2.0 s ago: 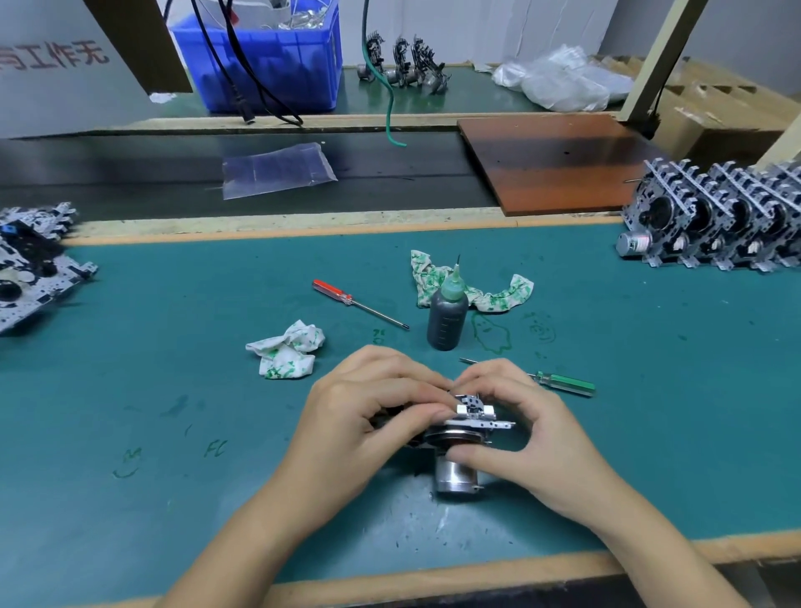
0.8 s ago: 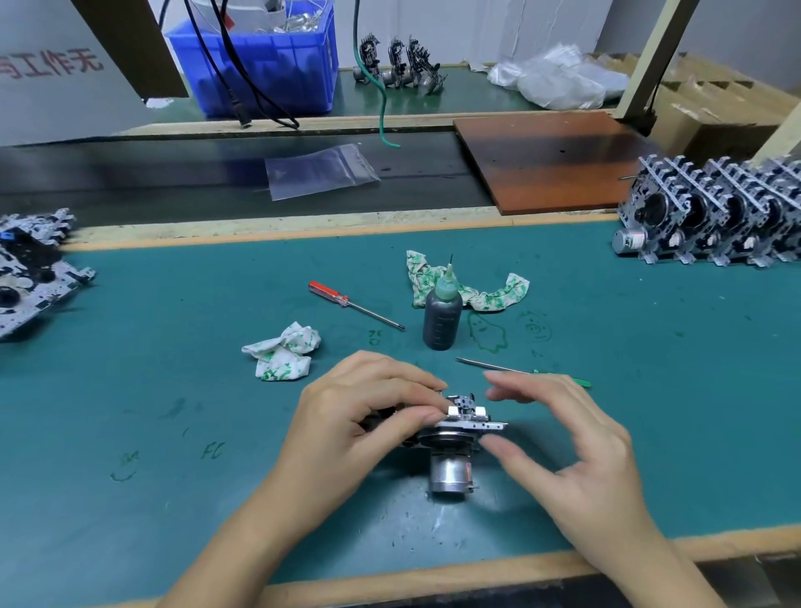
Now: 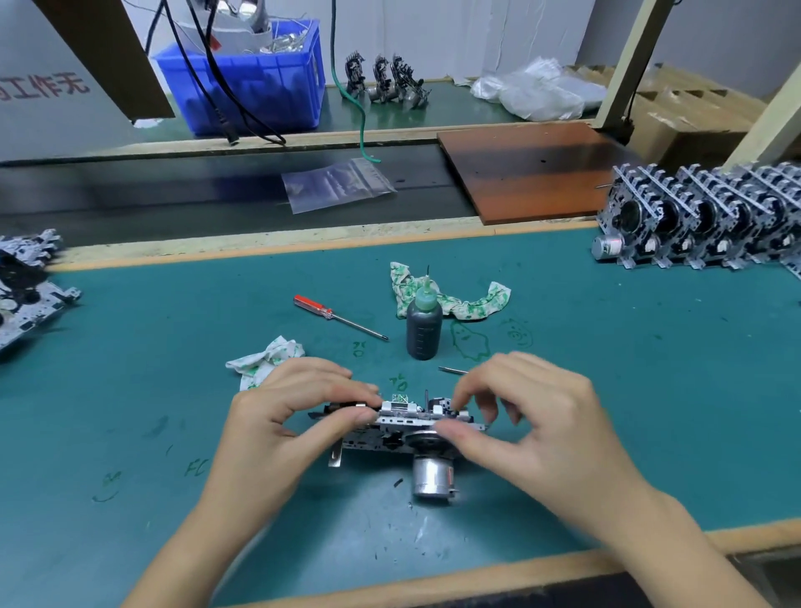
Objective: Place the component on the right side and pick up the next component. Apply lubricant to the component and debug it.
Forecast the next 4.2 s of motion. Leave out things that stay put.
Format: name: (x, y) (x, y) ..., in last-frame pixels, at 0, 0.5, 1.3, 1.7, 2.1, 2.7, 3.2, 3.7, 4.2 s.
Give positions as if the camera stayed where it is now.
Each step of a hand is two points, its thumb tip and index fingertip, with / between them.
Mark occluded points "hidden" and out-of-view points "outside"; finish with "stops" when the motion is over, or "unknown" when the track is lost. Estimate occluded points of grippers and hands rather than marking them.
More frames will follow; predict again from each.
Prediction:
metal cassette mechanism with motor: (400, 434) (602, 364) outside outside outside hidden hidden hidden hidden
metal cassette mechanism with motor: (18, 298) (18, 298) (18, 298) (18, 298) (18, 298) (18, 298) outside (42, 281) (379, 393)
left hand: (376, 414)/(383, 389) (573, 331)/(575, 324) (780, 315)/(773, 302) (766, 316)/(799, 268) (765, 291)/(750, 263) (162, 378)/(161, 345) (29, 309)/outside (34, 317)/outside (373, 415)/(382, 415)
right hand: (437, 412)/(458, 412) (604, 357)/(663, 382) outside outside (773, 237)/(782, 249) (155, 346)/(167, 342) (50, 296)/(58, 266) (126, 285)/(83, 255) (405, 362)/(381, 362)

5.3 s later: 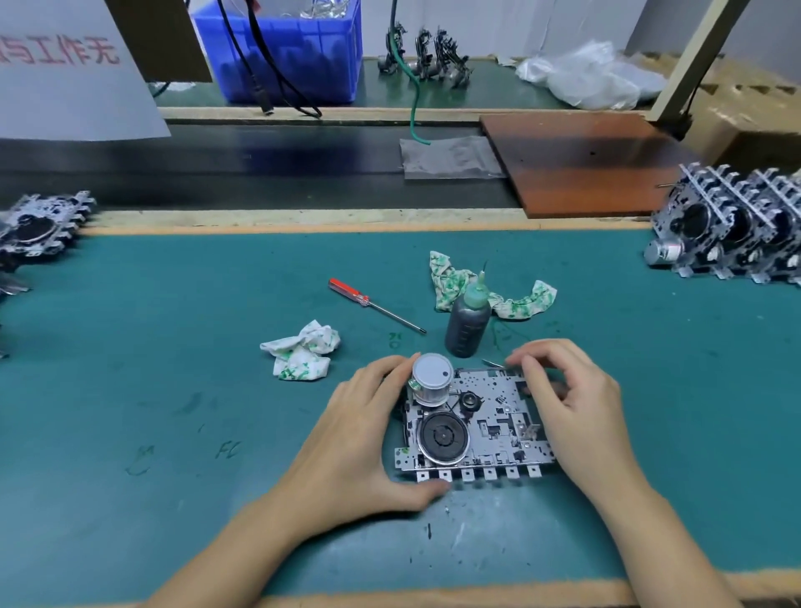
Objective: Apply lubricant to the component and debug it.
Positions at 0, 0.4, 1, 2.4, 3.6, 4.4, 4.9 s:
metal cassette mechanism with motor: (473, 424) (477, 424) (489, 434) (415, 399) (410, 391) (416, 393) (414, 386)
green-handled screwdriver: (497, 366) (497, 366) (497, 366) (524, 373) (515, 445) (524, 448) (535, 411)
left hand: (450, 494)/(436, 357) (457, 501)/(435, 357) (455, 512)/(432, 348) (360, 321)/(447, 360) (369, 327)/(446, 367) (370, 326)/(451, 371) (349, 313)/(448, 364)
right hand: (523, 360)/(506, 368) (519, 361)/(503, 372) (507, 364)/(504, 343) (513, 357)/(529, 347) (446, 401)/(490, 453) (443, 400)/(516, 441) (488, 347)/(496, 387)

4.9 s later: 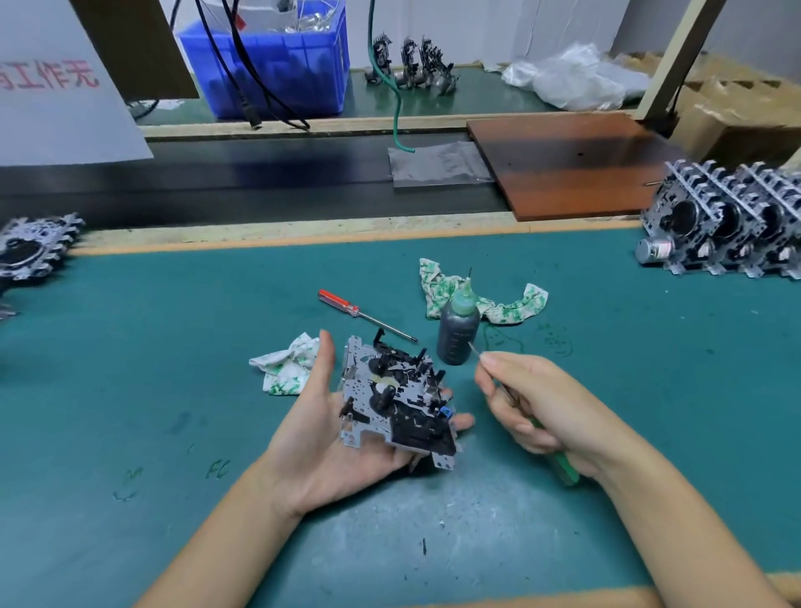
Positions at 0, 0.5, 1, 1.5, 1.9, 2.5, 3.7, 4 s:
metal cassette mechanism with motor: (396, 399) (399, 405) (398, 411) (399, 415) (399, 413) (392, 400) (387, 409) (386, 409)
green-handled screwdriver: (528, 417) (526, 432) (514, 464) (522, 460) (517, 461) (533, 422) (514, 397) (514, 397)
dark lubricant bottle with green nozzle: (458, 328) (458, 328) (458, 328) (458, 328) (458, 328) (458, 328) (519, 331) (549, 320)
left hand: (334, 325)/(438, 372) (338, 329)/(444, 373) (357, 348)/(441, 376) (354, 351)/(438, 378) (349, 351)/(437, 374) (326, 337)/(429, 367) (351, 348)/(429, 375) (353, 349)/(430, 374)
right hand: (478, 354)/(487, 394) (468, 371)/(492, 430) (435, 411)/(478, 471) (431, 415)/(501, 465) (431, 412)/(500, 470) (475, 361)/(454, 405) (508, 328)/(504, 316) (540, 314)/(539, 313)

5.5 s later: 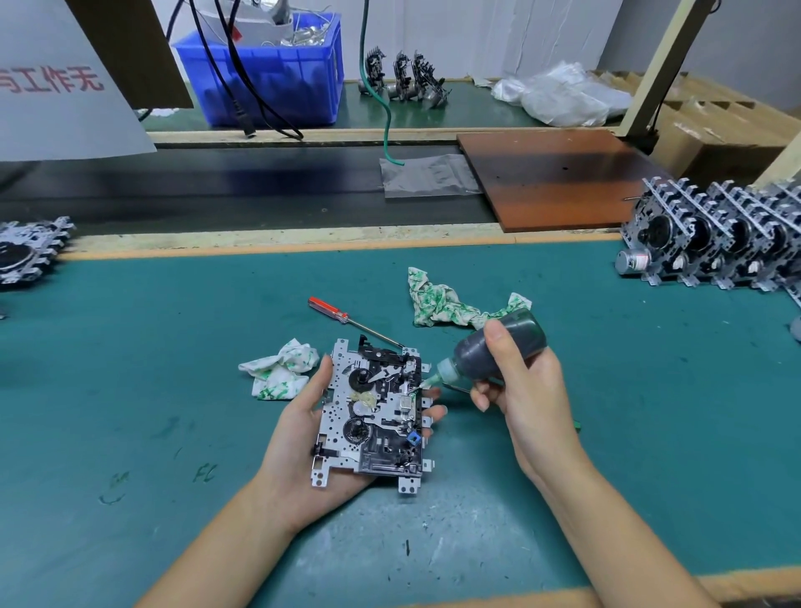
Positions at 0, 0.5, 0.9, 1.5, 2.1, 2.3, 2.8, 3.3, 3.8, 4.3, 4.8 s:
metal cassette mechanism with motor: (373, 414) (374, 414) (376, 415) (384, 426) (414, 453) (412, 452) (411, 454) (420, 444) stops
dark lubricant bottle with green nozzle: (493, 350) (499, 351) (496, 331) (457, 344) stops
left hand: (340, 354)/(414, 378) (342, 355)/(414, 378) (339, 354)/(416, 380) (361, 359)/(433, 392) (424, 353)/(439, 399) (356, 348)/(346, 420) (411, 512)/(321, 532) (421, 520)/(332, 517) (427, 534)/(333, 523) (417, 513)/(329, 521) (397, 502)/(330, 517)
right hand: (490, 324)/(480, 345) (496, 321)/(489, 350) (459, 337)/(497, 324) (477, 339)/(495, 306) (462, 506)/(489, 448) (443, 499)/(489, 461) (452, 506)/(511, 499) (449, 499)/(510, 490) (450, 516)/(511, 493) (452, 509)/(517, 495) (458, 501)/(517, 493)

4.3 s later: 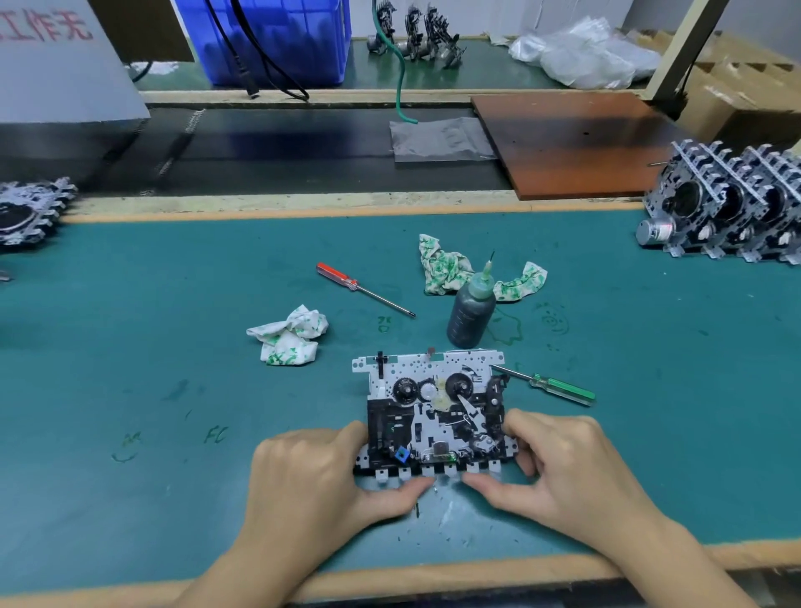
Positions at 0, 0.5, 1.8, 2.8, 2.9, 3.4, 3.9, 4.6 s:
metal cassette mechanism with motor: (434, 415) (434, 412) (439, 411) (439, 418) (440, 418) (434, 419) (446, 420) (422, 433)
left hand: (427, 477)/(339, 483) (408, 467)/(340, 479) (438, 502)/(352, 475) (422, 468)/(336, 475) (412, 448)/(334, 472) (427, 470)/(339, 480) (442, 524)/(365, 485) (371, 408)/(313, 471)
right hand: (463, 474)/(528, 462) (468, 467)/(528, 460) (468, 479)/(530, 461) (470, 476)/(539, 472) (465, 486)/(540, 476) (464, 493)/(538, 478) (462, 475)/(541, 469) (496, 406)/(527, 474)

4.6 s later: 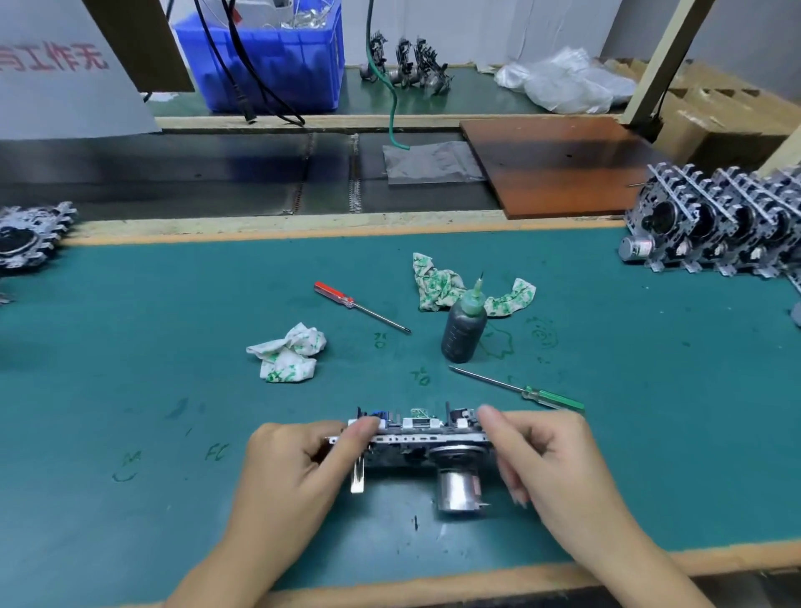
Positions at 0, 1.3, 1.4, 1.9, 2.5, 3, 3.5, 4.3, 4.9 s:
metal cassette mechanism with motor: (419, 445) (441, 445) (442, 446) (441, 447) (440, 448) (441, 448) (442, 446) (524, 426) (791, 318)
left hand: (371, 421)/(315, 485) (456, 415)/(464, 415) (456, 417)/(466, 415) (461, 417)/(476, 412) (457, 416)/(472, 409) (460, 418)/(474, 411) (462, 415)/(480, 405) (523, 393)/(526, 386) (786, 373)/(765, 311)
right hand: (489, 417)/(521, 483) (447, 461)/(442, 412) (445, 462)/(447, 413) (490, 440)/(493, 443) (445, 466)/(439, 425) (439, 466)/(442, 416) (486, 452)/(480, 433) (529, 399)/(578, 414) outside

